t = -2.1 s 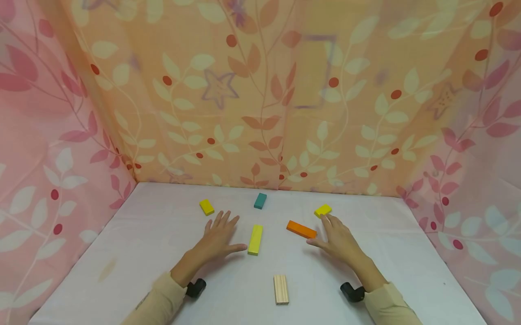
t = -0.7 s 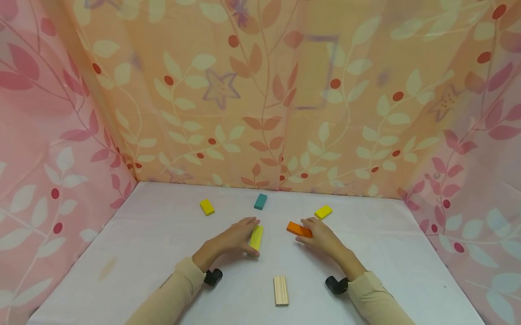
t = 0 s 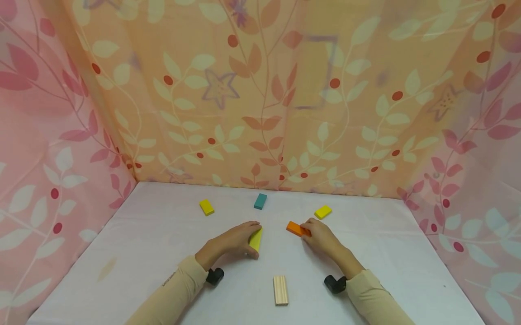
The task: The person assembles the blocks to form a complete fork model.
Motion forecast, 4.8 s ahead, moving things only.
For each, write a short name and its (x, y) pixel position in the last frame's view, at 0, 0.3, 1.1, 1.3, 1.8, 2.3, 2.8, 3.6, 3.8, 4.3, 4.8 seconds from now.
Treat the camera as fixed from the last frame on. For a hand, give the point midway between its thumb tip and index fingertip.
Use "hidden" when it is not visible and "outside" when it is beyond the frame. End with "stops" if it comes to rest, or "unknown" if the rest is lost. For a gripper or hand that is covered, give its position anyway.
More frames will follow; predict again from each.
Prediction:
long pale yellow block: (256, 240) (256, 240) (255, 241) (255, 241) (255, 241) (255, 240) (255, 241) (267, 241) (272, 240) (278, 242) (278, 243)
left hand: (260, 243) (259, 243) (259, 244) (259, 244) (259, 244) (259, 244) (258, 245) (271, 244) (275, 244) (282, 247) (282, 247)
right hand: (300, 235) (301, 235) (298, 231) (297, 229) (293, 226) (296, 230) stops

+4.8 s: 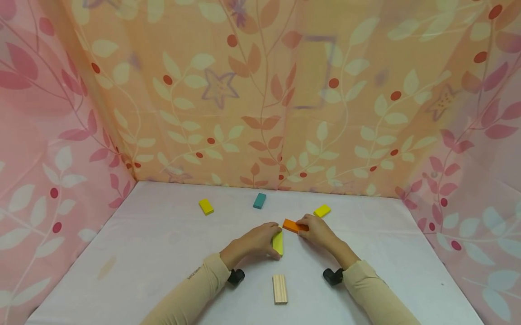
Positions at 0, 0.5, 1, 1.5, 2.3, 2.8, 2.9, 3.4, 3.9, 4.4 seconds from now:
long orange block: (297, 227) (297, 228) (297, 228) (296, 226) (286, 215) (281, 215) (280, 215) (278, 220) stops
right hand: (296, 230) (296, 230) (296, 230) (295, 228) (286, 217) (281, 217) (280, 217) (277, 222) stops

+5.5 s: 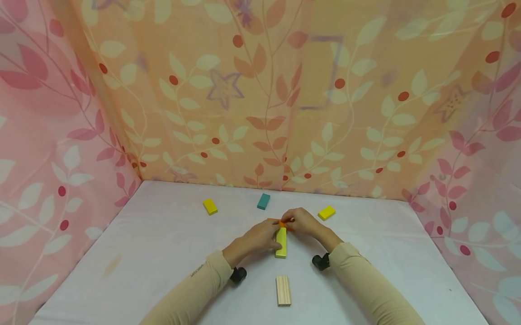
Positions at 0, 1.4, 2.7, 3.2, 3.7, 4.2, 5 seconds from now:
right hand: (283, 225) (292, 233) (282, 297) stops

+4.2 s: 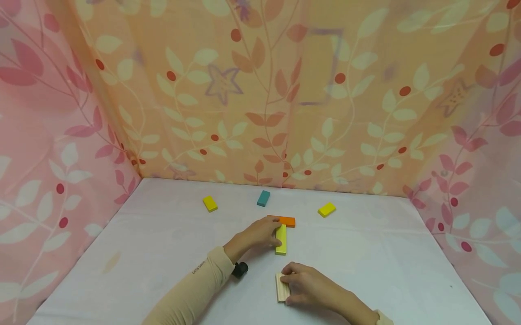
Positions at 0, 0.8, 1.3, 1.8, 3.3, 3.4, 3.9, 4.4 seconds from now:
natural wood block: (282, 288) (282, 288) (281, 287) (281, 281) (281, 265) stops
right hand: (282, 295) (281, 295) (280, 294) (280, 288) (280, 271) stops

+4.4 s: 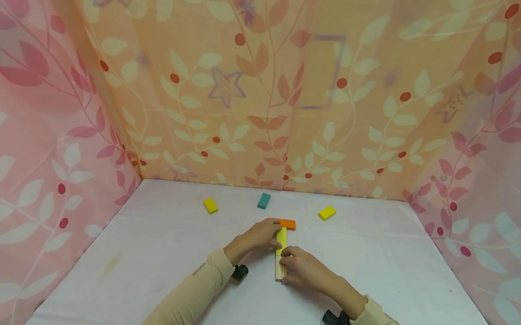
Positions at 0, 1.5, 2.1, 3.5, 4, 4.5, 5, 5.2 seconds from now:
right hand: (281, 275) (295, 251) (313, 226) (322, 211) stops

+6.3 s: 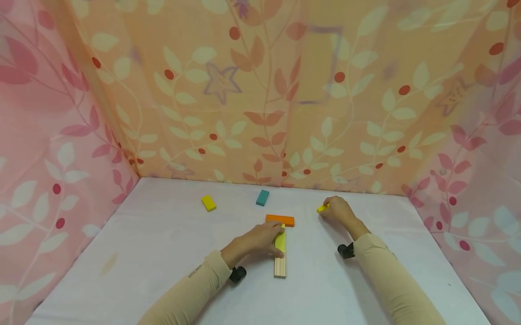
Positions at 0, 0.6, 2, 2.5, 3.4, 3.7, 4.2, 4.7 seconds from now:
small bright yellow block: (325, 208) (320, 205) (305, 199) (297, 202) (292, 208) stops
right hand: (322, 211) (317, 208) (302, 202) (293, 205) (289, 212) stops

